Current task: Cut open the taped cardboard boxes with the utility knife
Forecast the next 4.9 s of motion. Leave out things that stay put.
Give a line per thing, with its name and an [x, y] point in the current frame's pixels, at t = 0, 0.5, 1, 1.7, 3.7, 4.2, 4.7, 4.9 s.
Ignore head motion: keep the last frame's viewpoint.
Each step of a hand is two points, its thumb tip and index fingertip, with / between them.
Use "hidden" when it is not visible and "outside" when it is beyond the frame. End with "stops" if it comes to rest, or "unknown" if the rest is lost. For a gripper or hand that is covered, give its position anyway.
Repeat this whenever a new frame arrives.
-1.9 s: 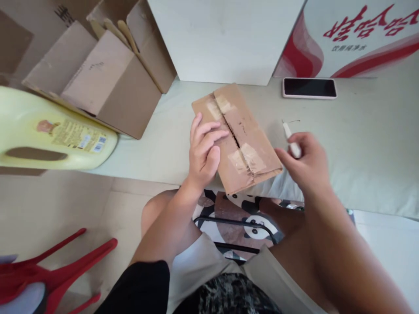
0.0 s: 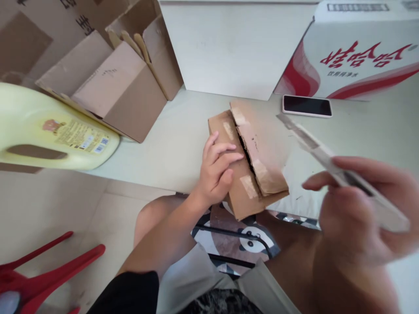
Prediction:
white utility knife: [297, 167] [295, 151] hidden hidden hidden [270, 155] stops
small taped cardboard box: [247, 160] [238, 151] [232, 133] [257, 134] [228, 142] [397, 143] outside hidden
left hand: [233, 170]/[244, 159] [213, 159]/[224, 150] [188, 140]/[201, 142] [222, 162]/[216, 148] unknown

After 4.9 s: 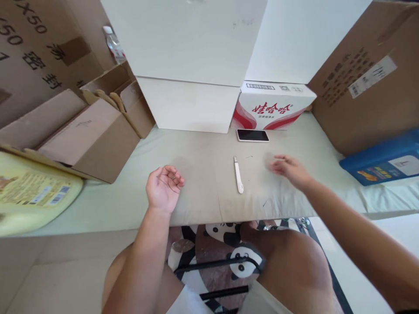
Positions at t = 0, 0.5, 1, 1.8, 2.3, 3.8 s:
brown cardboard box with printed flaps: [75, 138] [75, 138] [80, 142] [207, 173] [218, 180] [212, 176]
left hand: [163, 167]/[171, 174] [71, 187]/[72, 177] [87, 173]/[48, 165] [151, 174]/[161, 167] [168, 192]/[177, 186] [197, 182]/[191, 175]
right hand: [274, 159]/[276, 159] [256, 187]/[254, 184] [256, 187]/[254, 184] [267, 179]/[255, 170] [248, 177]/[270, 153] [245, 206]/[238, 188]

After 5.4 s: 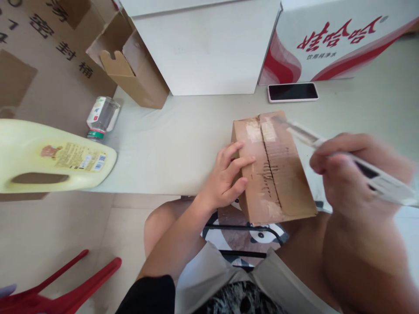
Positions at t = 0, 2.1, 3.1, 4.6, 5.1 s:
white utility knife: [350, 163] [367, 162] hidden hidden hidden
brown cardboard box with printed flaps: [272, 170] [264, 164] [241, 150] [221, 133] [371, 90]
left hand: [245, 184]/[255, 160] [232, 173]/[240, 154] [193, 145]/[192, 135] [156, 137]/[174, 136] [167, 136]/[180, 136]
right hand: [315, 156]/[306, 157] [321, 175]/[312, 169] unknown

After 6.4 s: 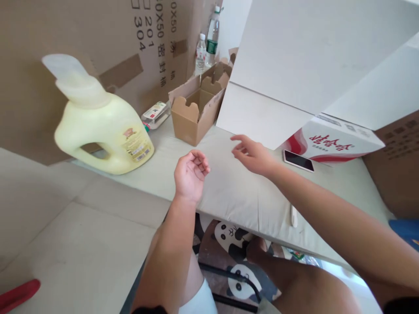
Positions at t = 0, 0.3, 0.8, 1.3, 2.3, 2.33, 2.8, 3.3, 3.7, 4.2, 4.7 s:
white utility knife: [294, 215] [294, 215] [294, 215] [294, 215] [294, 215] [294, 215] [294, 215] [294, 215] [296, 196] [285, 195] [329, 205]
brown cardboard box with torn tape: [195, 111] [197, 111] [246, 176] [261, 192] [245, 186] [245, 176] [275, 183] [267, 184] [264, 185] [270, 187] [287, 199]
left hand: [192, 153]/[201, 159] [183, 152]/[192, 159] [181, 155]/[188, 154] [249, 164]/[245, 158] unknown
right hand: [235, 153]/[230, 141] [199, 133]/[200, 113] [276, 180]/[276, 167] [300, 205]/[293, 197] [296, 216]/[275, 199] [295, 218]/[276, 198] [307, 213]/[298, 197] [301, 215]/[291, 202] [298, 202]/[291, 195] [299, 202]/[291, 191] [327, 195]/[322, 192]

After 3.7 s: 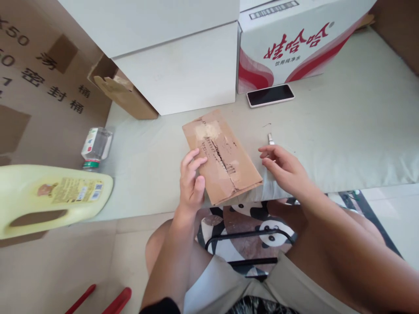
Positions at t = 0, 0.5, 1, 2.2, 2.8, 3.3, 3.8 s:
white utility knife: [272, 147] [262, 151] [290, 148] [262, 159] [262, 160] [275, 170] [272, 177]
brown cardboard box with torn tape: [223, 159] [227, 160] [237, 166] [235, 168] [236, 167] [235, 167] hidden
left hand: [199, 177]/[206, 161] [210, 187]/[213, 162] [225, 196]/[229, 167] stops
right hand: [262, 159]/[257, 153] [268, 156]/[257, 147] [264, 148]/[262, 144] [251, 162]/[243, 154] [251, 163]/[241, 156] [259, 168]/[249, 168] [260, 178]/[246, 175]

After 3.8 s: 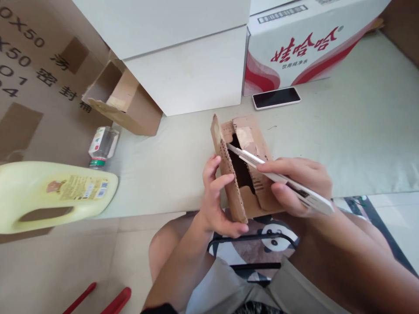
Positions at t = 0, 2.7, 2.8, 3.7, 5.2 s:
white utility knife: [283, 180] [252, 146] stops
brown cardboard box with torn tape: hidden [237, 209] [238, 212] stops
right hand: [270, 180]/[255, 177] [270, 154]/[259, 162] [272, 152]/[262, 161] [271, 153]/[262, 162] [271, 154]/[261, 164]

